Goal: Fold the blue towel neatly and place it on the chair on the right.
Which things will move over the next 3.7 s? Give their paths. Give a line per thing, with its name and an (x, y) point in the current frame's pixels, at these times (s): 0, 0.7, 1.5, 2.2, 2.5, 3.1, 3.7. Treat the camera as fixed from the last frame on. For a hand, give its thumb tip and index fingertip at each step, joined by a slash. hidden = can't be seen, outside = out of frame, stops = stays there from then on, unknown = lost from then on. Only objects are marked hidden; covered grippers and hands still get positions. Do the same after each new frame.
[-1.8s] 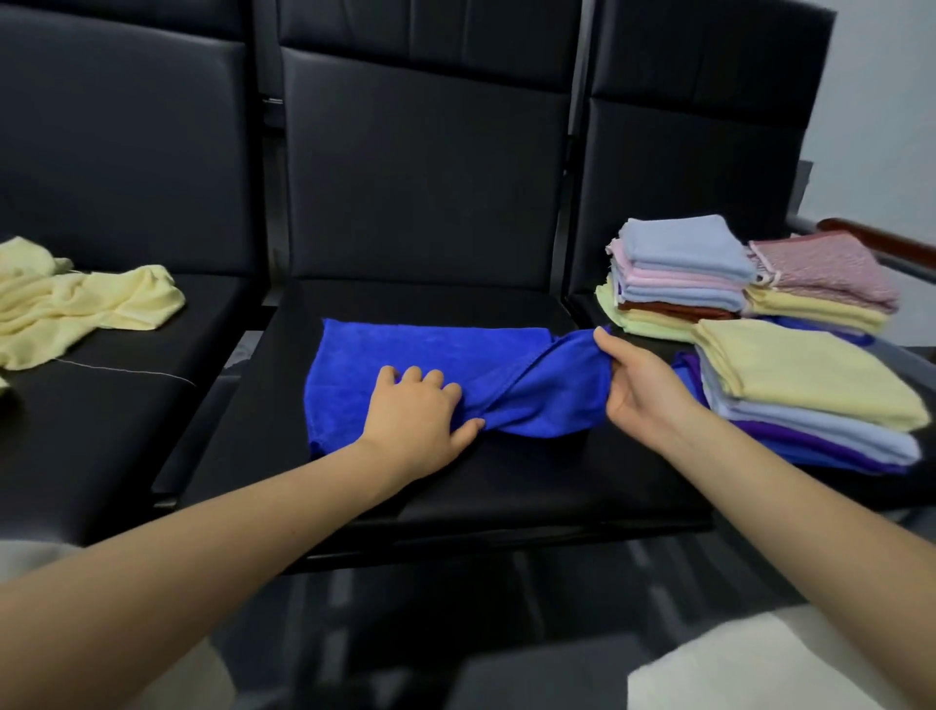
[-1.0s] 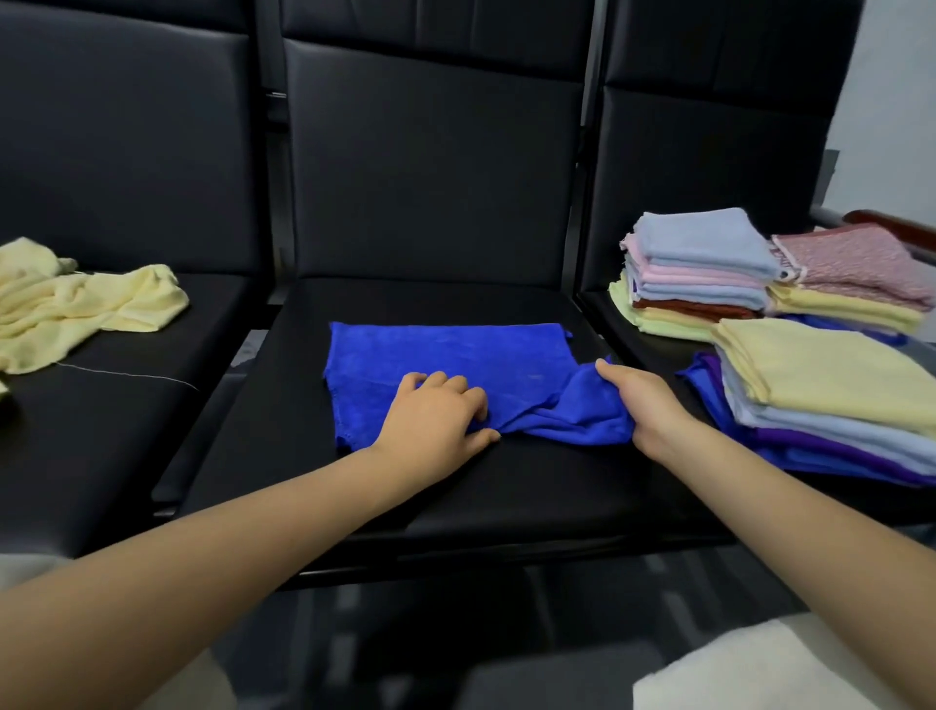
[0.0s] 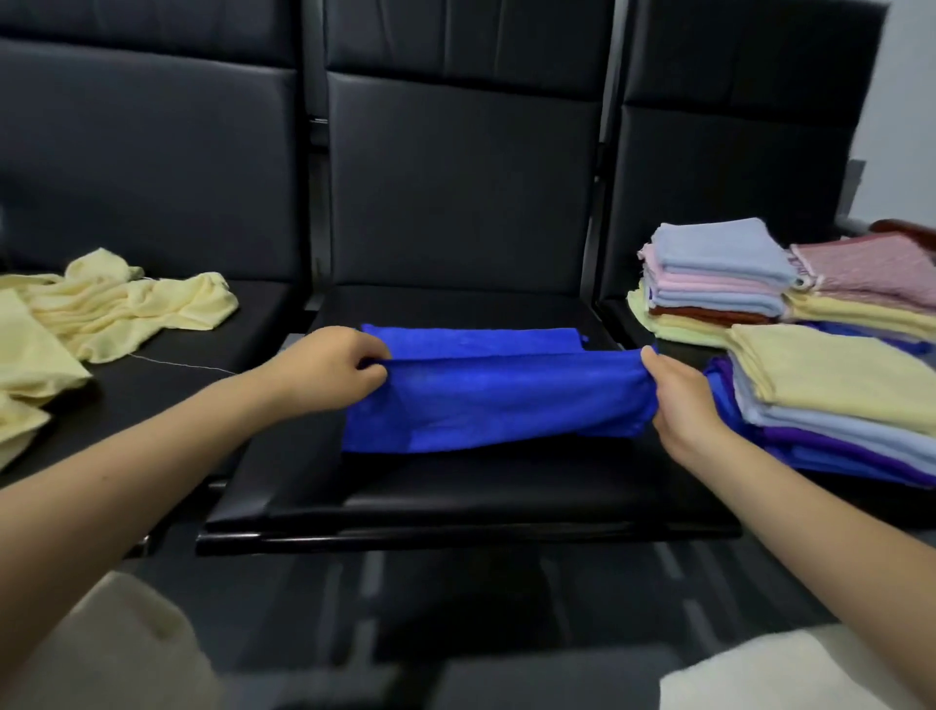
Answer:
royal blue towel: (497, 392) (483, 394) (483, 381) (452, 378) (437, 373) (434, 387) (686, 300)
left hand: (384, 364)/(370, 379) (380, 323)/(385, 331) (441, 360)/(436, 344) (447, 330)/(442, 350) (417, 320)/(427, 328) (404, 381)/(394, 392) (654, 291)/(658, 277)
right hand: (635, 347)/(622, 356) (593, 327)/(606, 353) (552, 345)/(587, 361) (496, 305)/(475, 339) (505, 323)/(496, 345) (450, 366)/(456, 371) (742, 267)/(733, 275)

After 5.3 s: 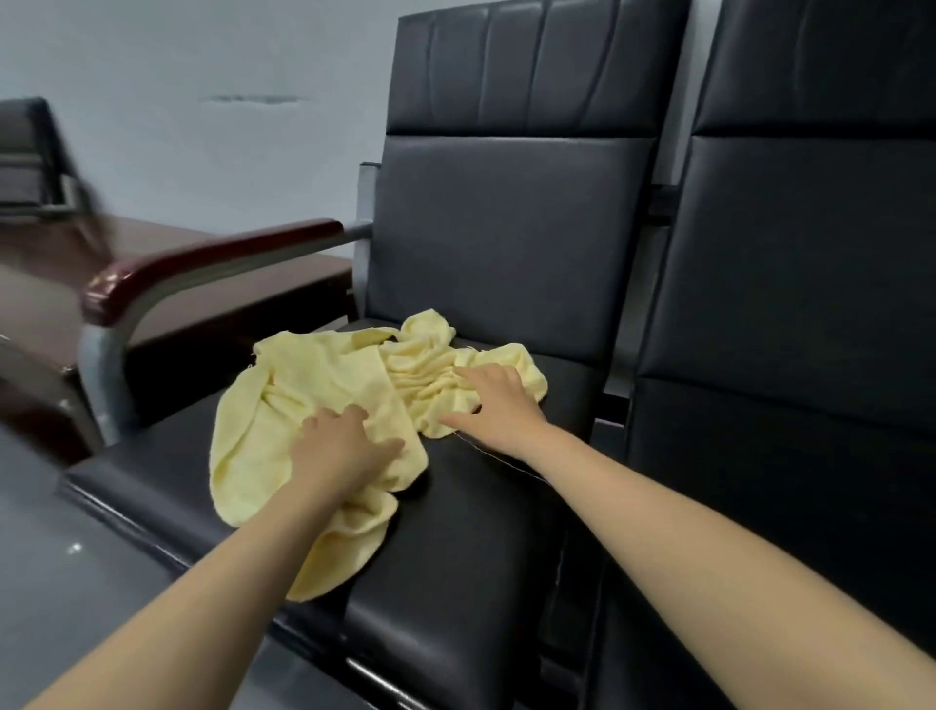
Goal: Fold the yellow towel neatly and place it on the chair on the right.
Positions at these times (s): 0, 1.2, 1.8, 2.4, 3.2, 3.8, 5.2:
pale yellow towel: (310, 432) (293, 453) (322, 505) outside outside outside (893, 641)
left hand: (399, 432)/(364, 409) (169, 406)/(189, 409) (279, 386)/(293, 382) outside/(786, 44) (897, 410)/outside (857, 516)/(810, 553) (789, 489)/(793, 501)
right hand: (441, 413)/(457, 369) (323, 358)/(288, 374) (327, 451)/(341, 460) outside outside outside outside

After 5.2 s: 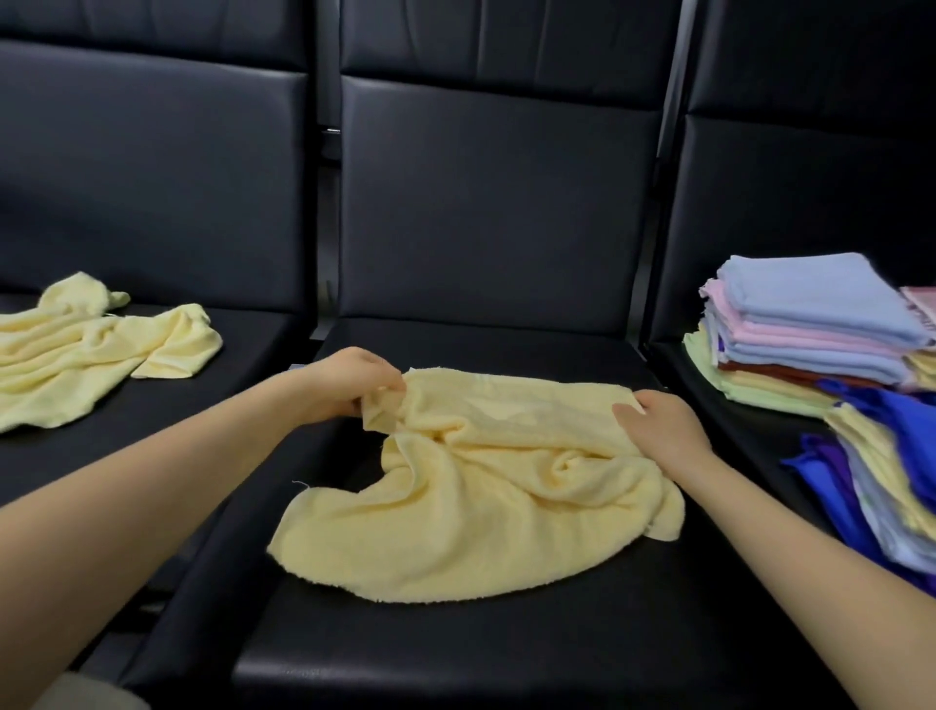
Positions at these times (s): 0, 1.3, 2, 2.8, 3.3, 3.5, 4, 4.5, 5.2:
pale yellow towel: (483, 483) (481, 482) (478, 452) (502, 441) (500, 465) (506, 470) (517, 480) (495, 489) (490, 470)
left hand: (408, 390)/(406, 399) (388, 360)/(382, 373) (392, 350)/(379, 363) (416, 398)/(414, 427) (384, 409)/(372, 433) (400, 493)/(382, 488) (341, 323)/(365, 340) (380, 417)/(361, 375) (445, 537)/(409, 550)
right hand: (618, 404)/(621, 422) (599, 386)/(591, 391) (613, 371)/(610, 391) (684, 398)/(671, 397) (636, 450)/(648, 456) (646, 498)/(660, 501) (724, 392)/(702, 390) (652, 445)/(667, 423) (497, 516)/(508, 524)

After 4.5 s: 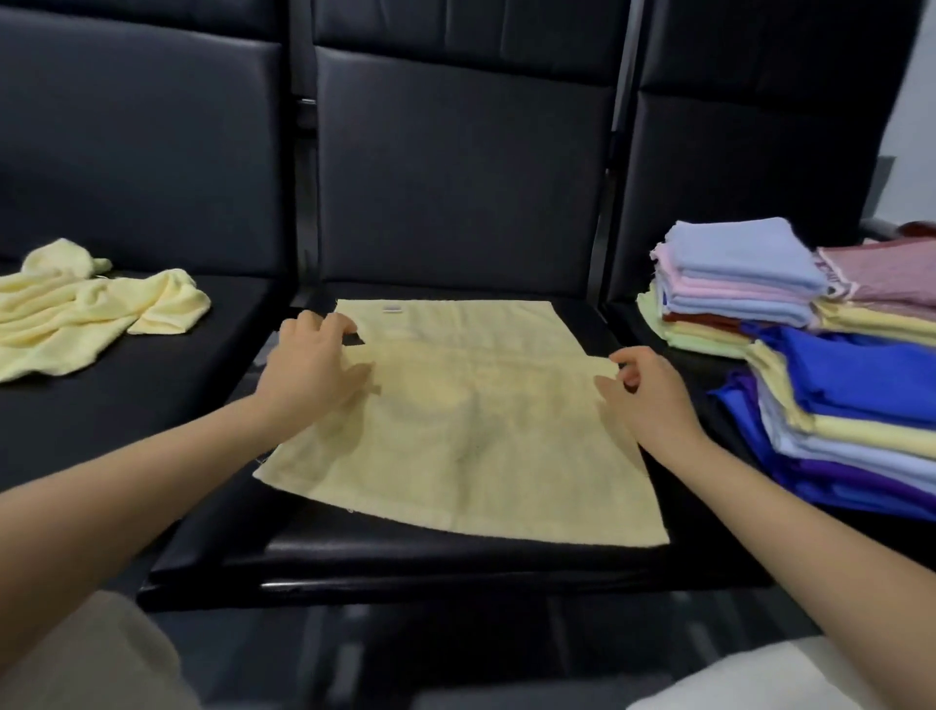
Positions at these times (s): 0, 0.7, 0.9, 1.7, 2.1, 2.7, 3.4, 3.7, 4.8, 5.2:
pale yellow towel: (468, 425) (459, 396) (459, 385) (464, 409) (469, 429) (467, 455) (461, 441) (465, 431) (474, 349) (461, 406)
left hand: (367, 361)/(348, 327) (426, 437)/(396, 455) (406, 378)/(364, 395) (372, 351)/(352, 373) (334, 305)/(329, 335) (323, 348)/(313, 360) (331, 341)/(323, 345) (353, 259)/(357, 260) (326, 143)/(312, 164) (327, 258)/(335, 277)
right hand: (598, 379)/(611, 362) (467, 423)/(476, 431) (485, 418)/(523, 430) (521, 364)/(561, 388) (556, 320)/(556, 340) (549, 356)/(562, 366) (545, 341)/(545, 343) (569, 302)/(566, 317) (624, 181)/(605, 194) (570, 301)/(571, 302)

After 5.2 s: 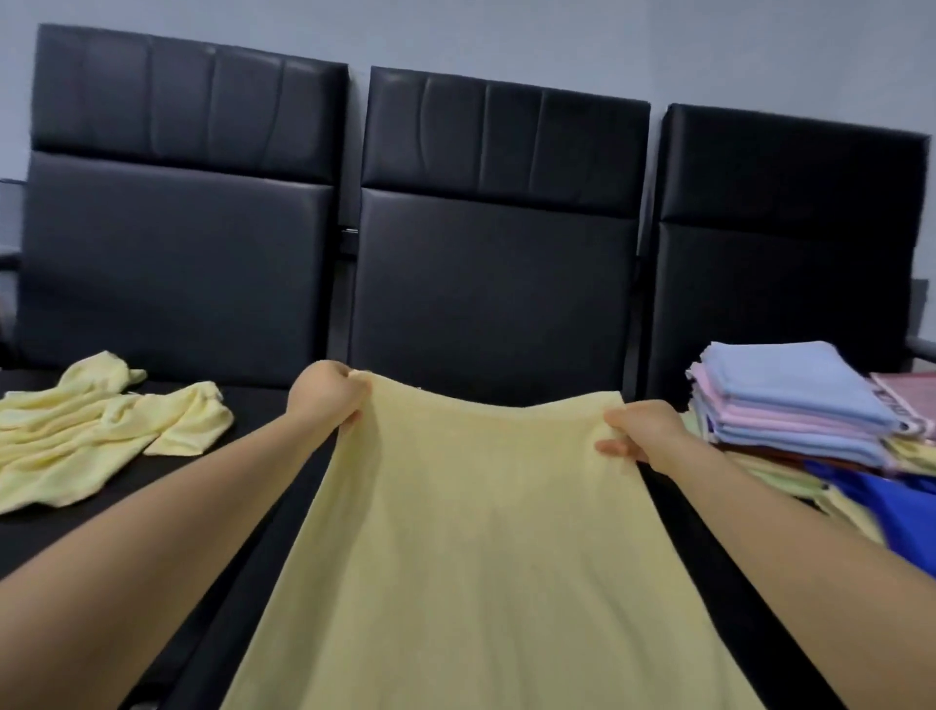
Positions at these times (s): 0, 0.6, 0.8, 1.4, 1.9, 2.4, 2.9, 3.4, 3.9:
pale yellow towel: (490, 556) (491, 562) (491, 562) (472, 544) (495, 531) (507, 616) (491, 542) (486, 546) (456, 537)
left hand: (354, 380)/(360, 399) (403, 439)/(412, 447) (450, 551)/(455, 549) (456, 626)/(445, 591) (380, 514)/(346, 527) (395, 540)/(345, 572) (362, 445)/(353, 462) (371, 468)/(372, 450) (403, 485)/(408, 493)
right hand: (607, 427)/(608, 427) (589, 455)/(579, 444) (547, 528)/(548, 540) (516, 651)/(533, 631) (653, 552)/(663, 585) (654, 542)/(644, 544) (629, 476)/(626, 487) (596, 504)/(642, 535) (526, 454)/(546, 463)

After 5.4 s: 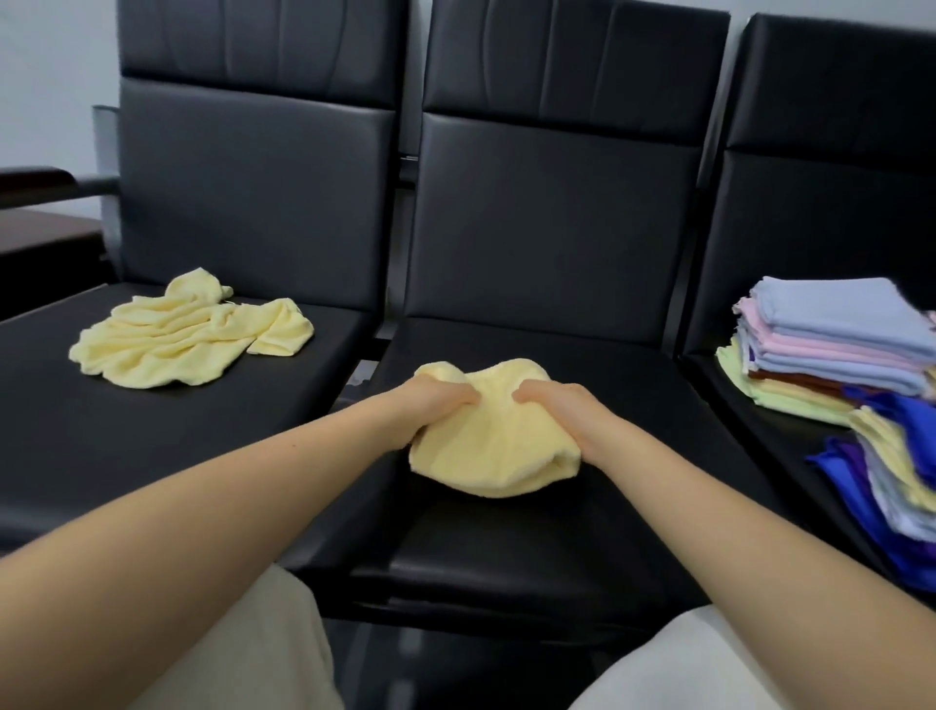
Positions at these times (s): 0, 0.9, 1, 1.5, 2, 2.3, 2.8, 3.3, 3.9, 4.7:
pale yellow towel: (494, 430) outside outside outside stops
pale yellow towel: (183, 332) (183, 332) (183, 332) (183, 332) (183, 332) (183, 332) (170, 346) (263, 280) (584, 273) (538, 405)
left hand: (479, 389)/(454, 391) outside/(935, 417) outside/(922, 411) (546, 318)/(554, 312) (183, 337)/(184, 327) (100, 355)/(76, 346) (112, 346)/(102, 370) (238, 255)/(259, 270) (564, 115)/(577, 132) (458, 364)/(428, 340)
right hand: (514, 395)/(530, 402) outside outside (659, 336)/(657, 352) (361, 340)/(361, 350) (267, 297)/(275, 305) (188, 335)/(215, 345) (286, 204)/(277, 214) (659, 188)/(639, 199) (629, 372)/(627, 383)

